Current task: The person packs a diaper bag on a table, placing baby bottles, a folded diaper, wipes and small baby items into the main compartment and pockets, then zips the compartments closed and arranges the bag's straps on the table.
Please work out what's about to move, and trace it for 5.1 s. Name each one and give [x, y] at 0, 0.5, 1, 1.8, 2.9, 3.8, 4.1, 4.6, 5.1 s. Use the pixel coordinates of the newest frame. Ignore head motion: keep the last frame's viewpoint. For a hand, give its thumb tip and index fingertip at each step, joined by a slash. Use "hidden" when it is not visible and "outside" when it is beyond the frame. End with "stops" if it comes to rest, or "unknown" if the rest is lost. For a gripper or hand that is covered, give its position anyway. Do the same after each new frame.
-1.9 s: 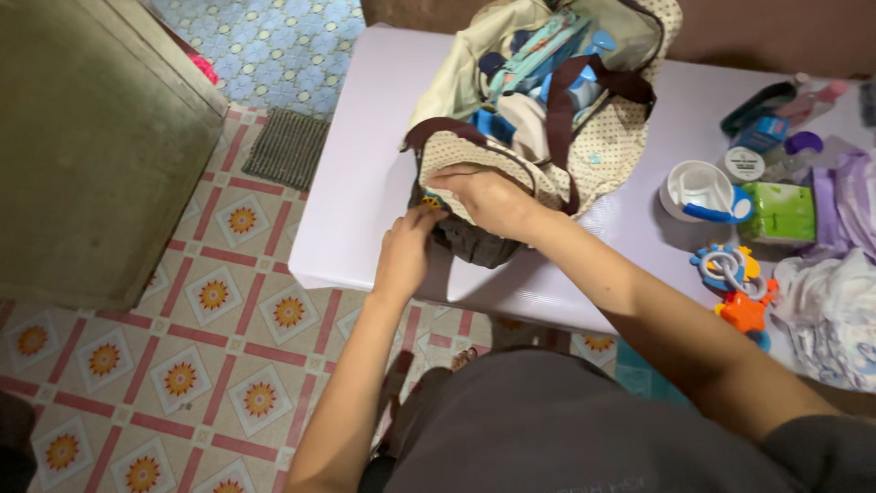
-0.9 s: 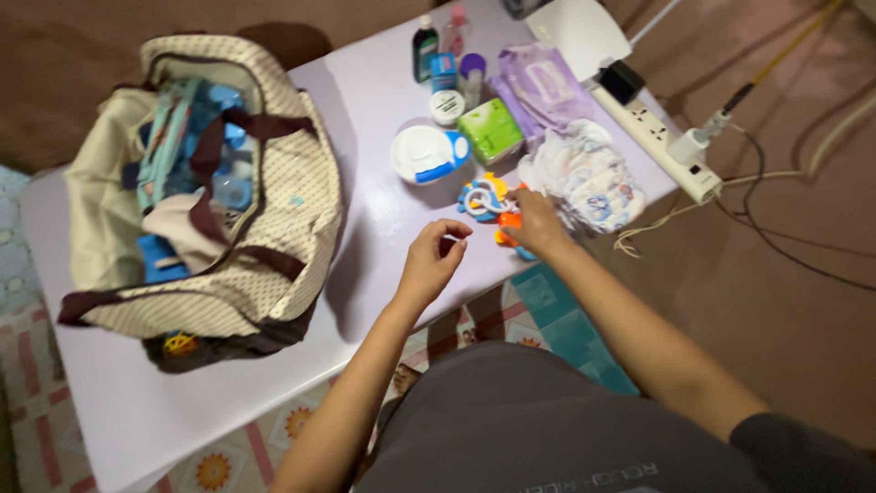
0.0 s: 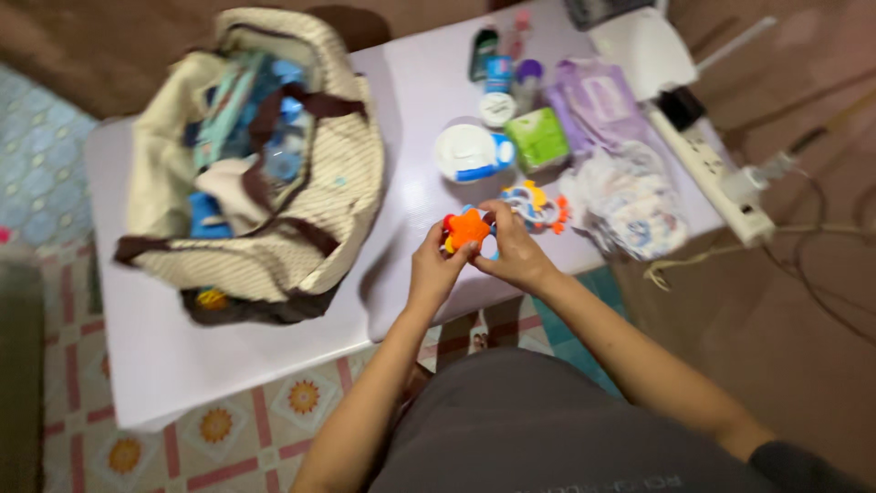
cream polka-dot diaper bag: [257, 167] [257, 167] [279, 175] [288, 164] [264, 173] [249, 173] stops
orange rattle with blue handle: [467, 230] [284, 317] [116, 334] [204, 331] hidden hidden hidden hidden hidden
multicolored teether ring toy: [534, 207] [534, 207] [534, 207] [534, 207] [534, 207] [512, 207] [509, 206] [515, 203] [474, 197]
left hand: [473, 244]/[451, 218] [295, 330]/[268, 303] [205, 364]/[203, 323] [208, 360]/[215, 349] [193, 348]/[193, 333] [476, 266]/[481, 258] [475, 261]/[479, 253] [481, 223]/[475, 199] [453, 201]/[460, 181]
right hand: [470, 255]/[482, 207] [302, 318]/[263, 288] [155, 323]/[136, 294] [232, 321]/[224, 309] [223, 324]/[214, 319] [527, 210]/[532, 195] [523, 222]/[526, 212] [521, 186]/[521, 183] [493, 160]/[490, 164]

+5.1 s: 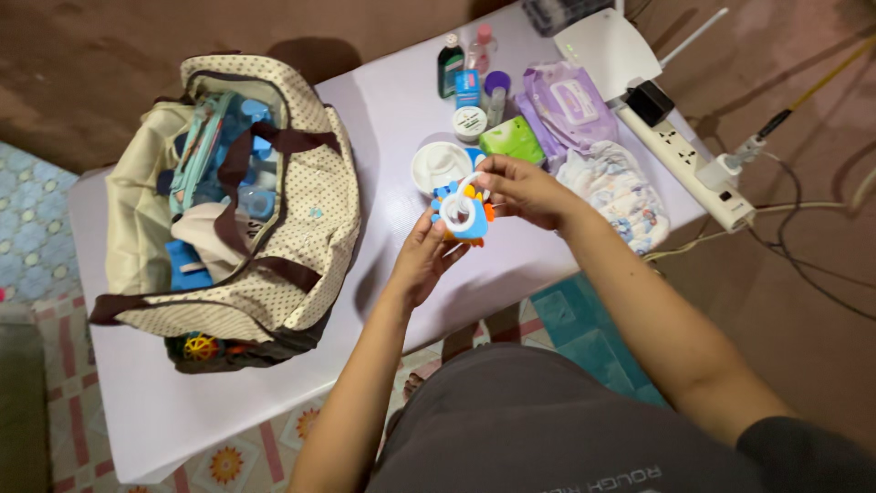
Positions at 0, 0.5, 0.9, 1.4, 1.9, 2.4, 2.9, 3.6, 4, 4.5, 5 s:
cream polka-dot diaper bag: [235, 208] [235, 208] [249, 216] [249, 218] [239, 214] [248, 212] [259, 211] [239, 194] [249, 190] [240, 202] [238, 201]
multicolored teether ring toy: [463, 212] [369, 280] [237, 354] [64, 433] [77, 423] hidden hidden hidden hidden hidden hidden
left hand: [441, 220]/[447, 198] [371, 286]/[363, 260] [207, 362]/[211, 358] [228, 367]/[221, 351] [214, 384]/[218, 373] [203, 384]/[204, 385] [204, 386]/[209, 394] [224, 377]/[218, 379] [220, 366]/[229, 362] [235, 371]/[230, 357] [235, 372]/[239, 358]
right hand: [477, 175]/[475, 179] [383, 272]/[365, 257] [270, 311]/[252, 298] [139, 394]/[104, 372] [153, 389]/[103, 378] [185, 378]/[147, 364] [221, 363]/[214, 352] [234, 366]/[240, 362] [244, 383]/[247, 381] [254, 388]/[255, 385] [249, 383]/[254, 381]

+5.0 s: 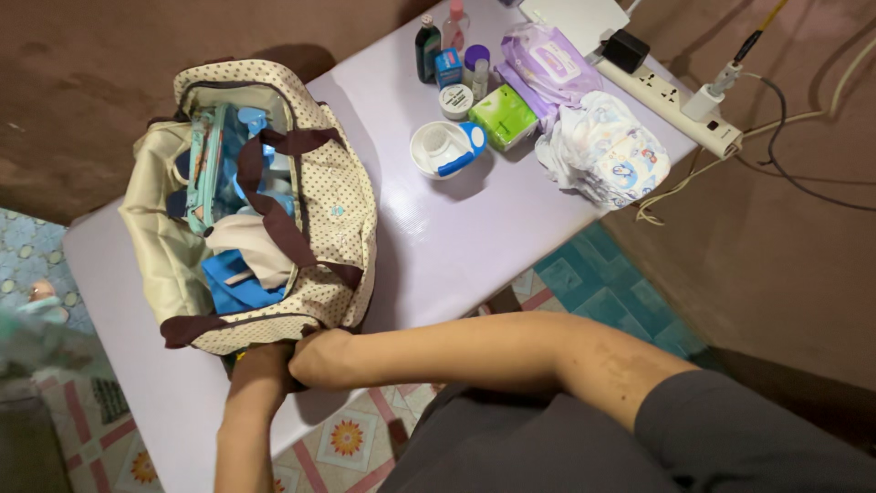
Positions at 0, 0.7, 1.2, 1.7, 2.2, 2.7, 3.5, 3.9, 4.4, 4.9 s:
cream polka-dot diaper bag: [252, 212] [249, 210] [254, 227] [257, 230] [258, 228] [241, 229] [262, 207] stops
left hand: [297, 367]/[296, 354] [267, 367]/[271, 355] [216, 381]/[216, 367] [209, 411]/[219, 379] [256, 387]/[219, 366] [140, 392]/[135, 380] [427, 166]/[432, 155] [549, 170]/[536, 162] [406, 123]/[390, 99] [334, 216]/[292, 210]
right hand: [314, 373]/[317, 372] [292, 375]/[282, 373] [282, 366]/[251, 373] [298, 380]/[290, 373] [305, 385]/[302, 374] [320, 373]/[292, 376] [497, 133]/[491, 134] [592, 106]/[593, 76] [563, 103]/[572, 59] [374, 164]/[371, 176]

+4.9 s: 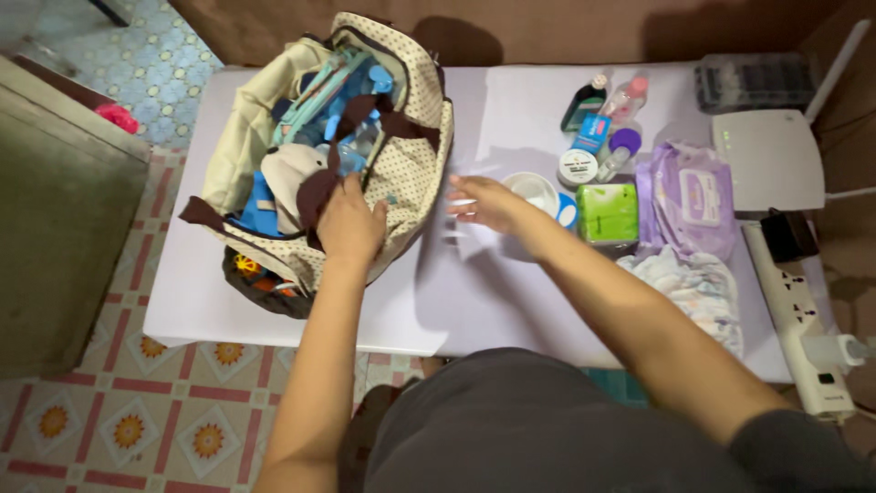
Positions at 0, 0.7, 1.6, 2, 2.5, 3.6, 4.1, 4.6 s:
cream polka-dot diaper bag: [326, 162] [309, 160] [297, 183] [296, 186] [290, 188] [276, 193] [288, 189] [298, 193]
left hand: [383, 203]/[354, 176] [339, 202]/[325, 205] [340, 306]/[344, 306] [325, 308]/[336, 314] [314, 315]/[322, 302] [308, 255]/[343, 252] [339, 227]/[381, 249] [358, 230]/[391, 251]
right hand: [458, 177]/[452, 182] [415, 222]/[414, 220] [405, 248]/[405, 235] [402, 250]/[399, 236] [410, 249]/[393, 247] [352, 226]/[336, 206] [384, 286]/[389, 251] [392, 286]/[386, 287]

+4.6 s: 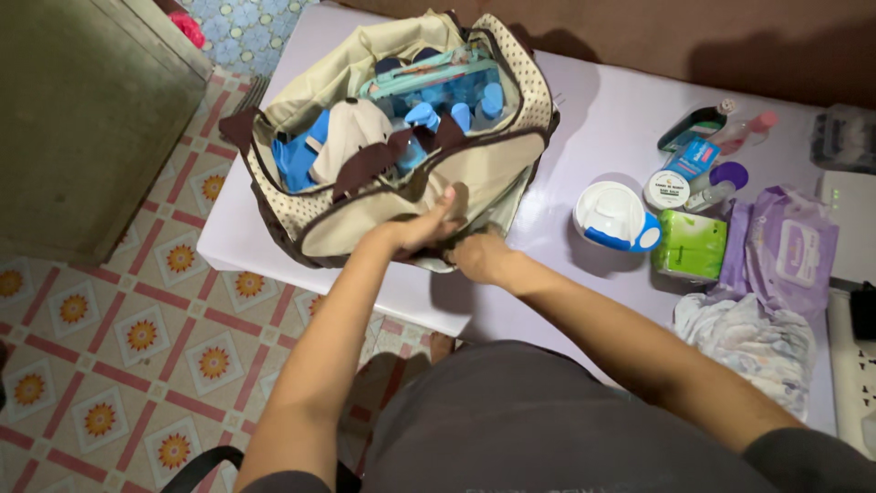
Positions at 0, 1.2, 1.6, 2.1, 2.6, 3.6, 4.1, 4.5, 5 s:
cream polka-dot diaper bag: [393, 144] [386, 134] [374, 131] [391, 130] [403, 136] [403, 136] [403, 136] [401, 137] [394, 131]
folded white printed diaper: [749, 349] [749, 349] [749, 349] [749, 349] [749, 349] [756, 362] [738, 307] [574, 227] [487, 228]
left hand: [448, 194]/[463, 223] [422, 190]/[444, 197] [424, 190]/[447, 200] [486, 207]/[488, 201] [659, 267]/[666, 263] [717, 347]/[696, 315] [680, 299]/[682, 284] [475, 238]/[482, 222] [453, 191]/[480, 204]
right hand: [458, 257]/[448, 257] [464, 271]/[454, 257] [501, 231]/[494, 219] [793, 233]/[831, 229] [806, 257]/[817, 259] [783, 362]/[811, 356] [771, 322]/[746, 286] [598, 229]/[586, 187] [518, 246]/[483, 234]

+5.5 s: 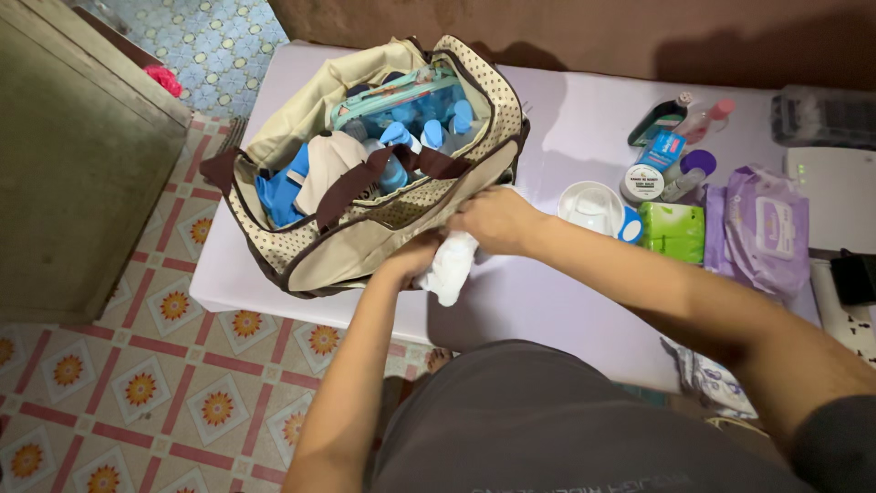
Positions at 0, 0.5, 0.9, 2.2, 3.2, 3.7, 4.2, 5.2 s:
folded white printed diaper: [450, 263] [470, 236] [462, 241] hidden [455, 242] [455, 242] [455, 242] hidden
folded white printed diaper: [709, 377] [709, 377] [709, 377] [709, 377] [749, 332] [758, 341] [686, 270] [476, 232]
left hand: [452, 235]/[457, 244] [473, 262]/[455, 221] [447, 265]/[450, 245] [493, 216]/[502, 186] [706, 333]/[704, 309] [716, 326]/[697, 311] [613, 253]/[618, 233] [420, 180]/[464, 195]
right hand: [472, 236]/[455, 230] [478, 220]/[469, 215] [483, 219]/[468, 216] [517, 231]/[512, 224] [769, 344]/[814, 330] [793, 361]/[816, 344] [691, 285]/[680, 255] [491, 260]/[455, 226]

